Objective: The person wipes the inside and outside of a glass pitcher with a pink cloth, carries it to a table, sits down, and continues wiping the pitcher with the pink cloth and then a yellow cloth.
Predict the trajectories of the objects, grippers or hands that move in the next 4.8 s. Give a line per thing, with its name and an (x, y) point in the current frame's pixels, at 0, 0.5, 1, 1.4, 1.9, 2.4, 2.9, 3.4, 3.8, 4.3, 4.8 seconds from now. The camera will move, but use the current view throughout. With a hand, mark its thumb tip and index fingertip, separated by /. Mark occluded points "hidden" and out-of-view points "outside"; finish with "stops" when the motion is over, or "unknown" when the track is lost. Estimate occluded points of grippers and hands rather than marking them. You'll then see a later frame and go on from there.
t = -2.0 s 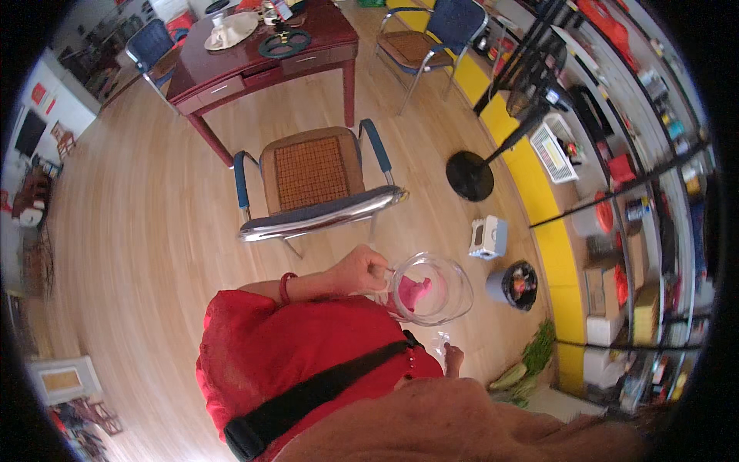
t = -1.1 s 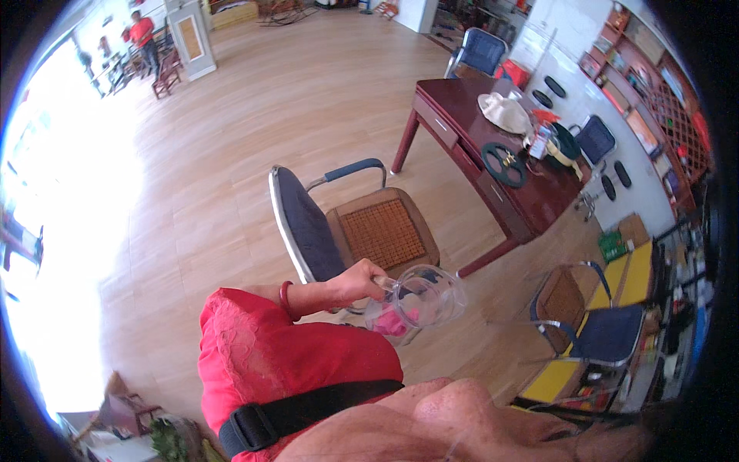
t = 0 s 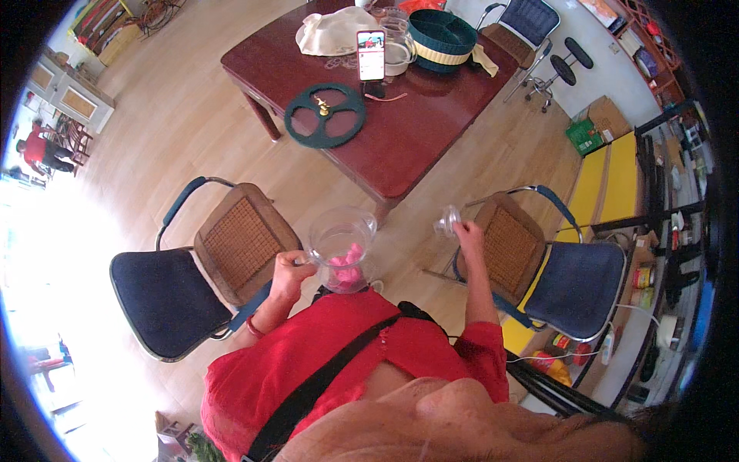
clear glass pitcher: (343, 247) (365, 178) (377, 154) (394, 157) (396, 198) (419, 241) (464, 267) (464, 267) (460, 264) (465, 261) (467, 258)
pink cloth: (345, 264) (371, 188) (380, 158) (402, 158) (400, 193) (420, 232) (471, 264) (469, 264) (464, 266) (467, 269) (454, 272)
clear pitcher lid: (448, 222) (441, 123) (431, 115) stops
left hand: (315, 268)/(309, 271) (344, 205)/(339, 210) (370, 183)/(368, 185) (399, 185)/(401, 190) (411, 226)/(416, 238) (435, 262)/(442, 273) (475, 284)/(480, 291) (473, 281)/(479, 289) (468, 278)/(473, 286) (475, 275)/(481, 283) (483, 246)/(483, 250)
right hand: (454, 224)/(458, 225) (443, 124)/(451, 124) (444, 135)/(443, 133) (461, 205)/(465, 209) (473, 188)/(474, 189) (462, 203)/(461, 199) (475, 216)/(473, 213) (472, 207)/(472, 207) (461, 206)/(461, 204) (478, 237)/(476, 243) (457, 269)/(451, 273)

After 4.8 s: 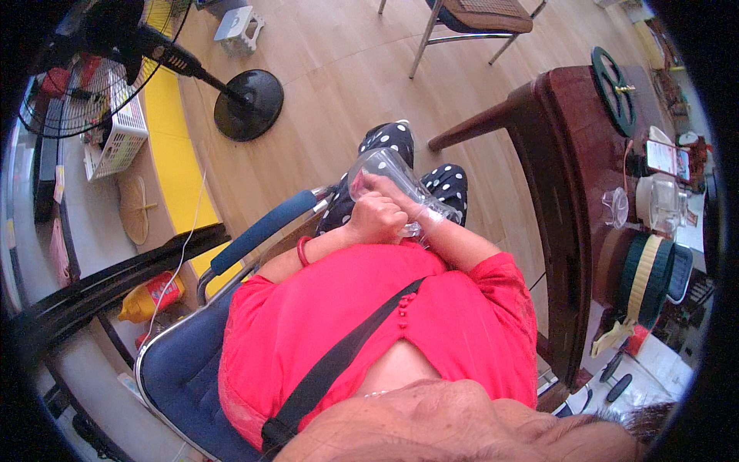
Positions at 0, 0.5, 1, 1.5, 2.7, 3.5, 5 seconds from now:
clear glass pitcher: (393, 188) (396, 194) (390, 192) (388, 177) (393, 166) (391, 169) (401, 181)
pink cloth: (360, 185) (368, 195) (369, 195) (408, 207) (425, 182) (436, 177) (431, 183)
left hand: (399, 229)/(392, 225) (399, 237)/(392, 234) (390, 237)/(384, 233) (391, 208)/(375, 210) (380, 179)/(373, 178) (380, 186)/(372, 185) (377, 192)/(371, 188)
right hand: (363, 190)/(361, 181) (370, 184)/(366, 183) (375, 201)/(368, 194) (414, 200)/(400, 192) (441, 195)/(431, 181) (434, 170)/(435, 165) (421, 183)/(434, 182)

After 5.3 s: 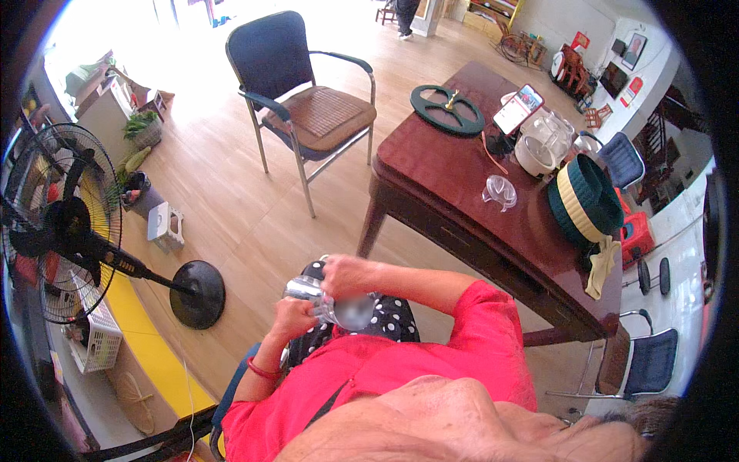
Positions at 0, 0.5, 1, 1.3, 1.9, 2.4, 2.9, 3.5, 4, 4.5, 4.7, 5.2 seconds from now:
clear glass pitcher: (328, 304) (328, 303) (315, 302) (311, 305) (330, 286) (363, 301) (348, 314) (346, 317) (339, 314) (331, 296) (335, 298) (326, 298)
pink cloth: (351, 297) (355, 303) (360, 308) (342, 291) (381, 283) (415, 299) (386, 318) hidden hidden (392, 261) (381, 264) (327, 269)
left hand: (314, 317)/(306, 317) (316, 317)/(311, 317) (304, 314)/(298, 318) (297, 320)/(290, 325) (308, 311)/(299, 320) (336, 317)/(326, 326) (327, 291)/(315, 298) (326, 287)/(312, 300) (320, 278)/(312, 287) (299, 275)/(293, 290) (303, 275)/(295, 290) (296, 268)/(294, 281)
right hand: (333, 295)/(340, 288) (336, 297)/(344, 289) (341, 297)/(350, 307) (337, 296)/(341, 291) (364, 275)/(371, 274) (398, 289)/(400, 291) (376, 309)/(369, 308) (344, 300)/(355, 293) (347, 293)/(353, 283) (389, 238)/(378, 250) (381, 239)/(372, 252) (318, 278)/(330, 279)

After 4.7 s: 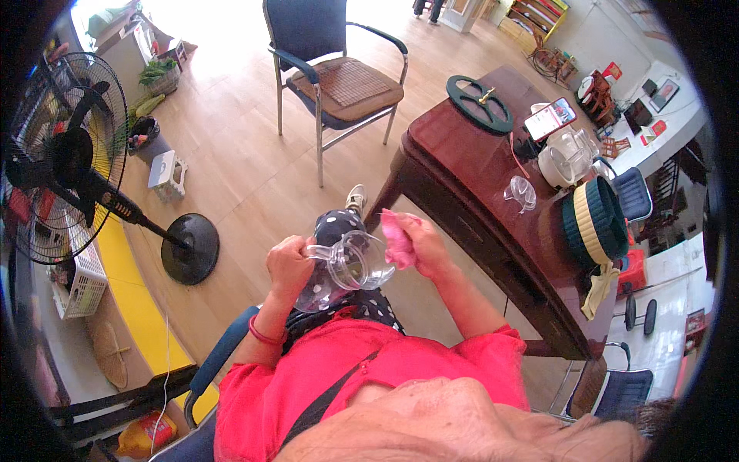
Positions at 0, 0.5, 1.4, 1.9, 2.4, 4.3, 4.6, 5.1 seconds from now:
clear glass pitcher: (342, 269) (332, 268) (327, 269) (327, 273) (317, 275) (338, 291) (337, 286) (328, 288)
pink cloth: (396, 240) (339, 237) (360, 278) (367, 270) (355, 286) (330, 263) (370, 267) (332, 276)
left hand: (313, 240)/(301, 254) (306, 232)/(300, 245) (302, 226)/(294, 243) (302, 231)/(290, 249) (299, 228)/(288, 245) (323, 245)/(317, 250) (319, 241)/(309, 253) (326, 238)/(325, 236)
right hand: (401, 215)/(389, 227) (329, 245)/(340, 249) (362, 288)/(356, 280) (365, 288)/(367, 282) (368, 294)/(360, 285) (351, 267)/(352, 261) (365, 266)/(371, 253) (349, 266)/(347, 262)

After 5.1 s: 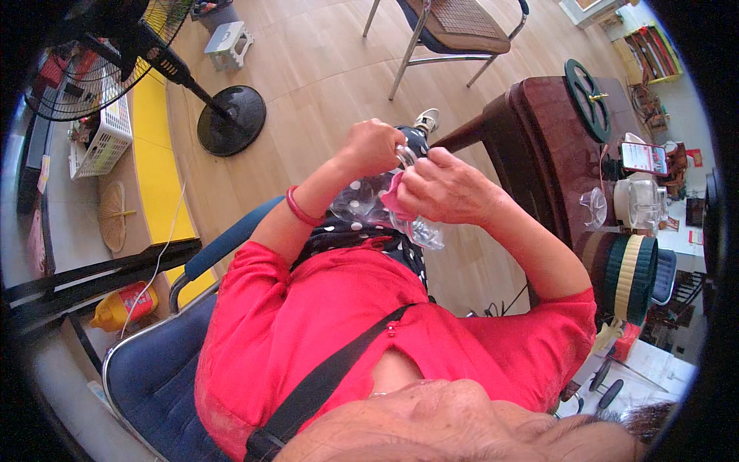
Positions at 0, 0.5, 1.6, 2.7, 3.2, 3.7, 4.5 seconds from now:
clear glass pitcher: (376, 206) (387, 202) (387, 178) (384, 169) (382, 169) (379, 167) (374, 173)
pink cloth: (395, 195) (430, 195) (424, 151) hidden hidden (354, 159) (383, 192)
left hand: (396, 151)/(395, 149) (385, 144)/(369, 155) (366, 151)/(364, 127) (338, 145)/(351, 159) (334, 145)/(348, 162) (345, 156)/(354, 171) (328, 167)/(322, 130)
right hand: (417, 192)/(418, 187) (424, 193)/(433, 195) (425, 148)/(420, 161) (331, 199)/(325, 185) (338, 207)/(330, 194) (358, 184)/(358, 169) (398, 178)/(401, 172)

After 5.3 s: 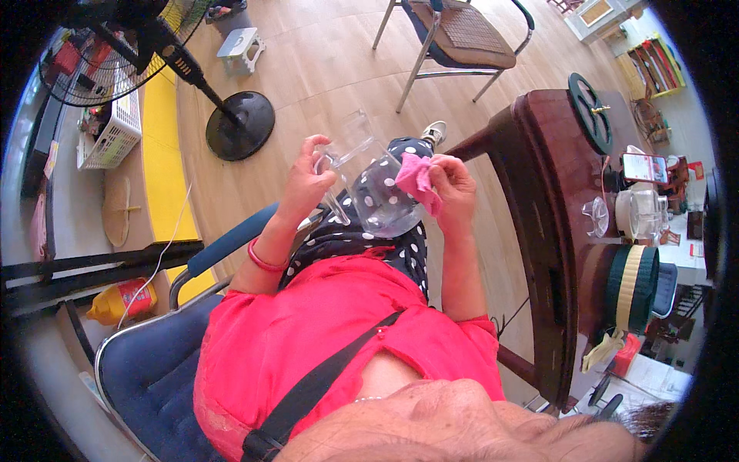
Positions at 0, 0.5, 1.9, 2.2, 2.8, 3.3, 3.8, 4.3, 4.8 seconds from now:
clear glass pitcher: (376, 181) (373, 180) (377, 190) (389, 198) (386, 201) (389, 200) (387, 200) (396, 200) (388, 193)
pink cloth: (418, 181) (409, 184) (372, 153) (393, 155) (610, 258) stops
yellow cloth: (600, 353) (600, 353) (600, 353) (600, 353) (600, 353) (607, 345) (599, 402) (551, 302) (381, 188)
left hand: (329, 175)/(329, 146) (332, 177)/(336, 146) (337, 178)/(341, 143) (343, 190)/(349, 156) (352, 178)/(348, 158) (361, 174)/(360, 149) (360, 174)/(360, 151) (382, 179)/(380, 154) (376, 178)/(375, 156)
right hand: (433, 168)/(436, 166) (416, 186)/(417, 175) (355, 177)/(387, 143) (385, 173)/(387, 167) (619, 269)/(614, 257) (588, 356)/(589, 360) (620, 436)/(621, 432) (613, 293)/(604, 283) (376, 195)/(380, 179)

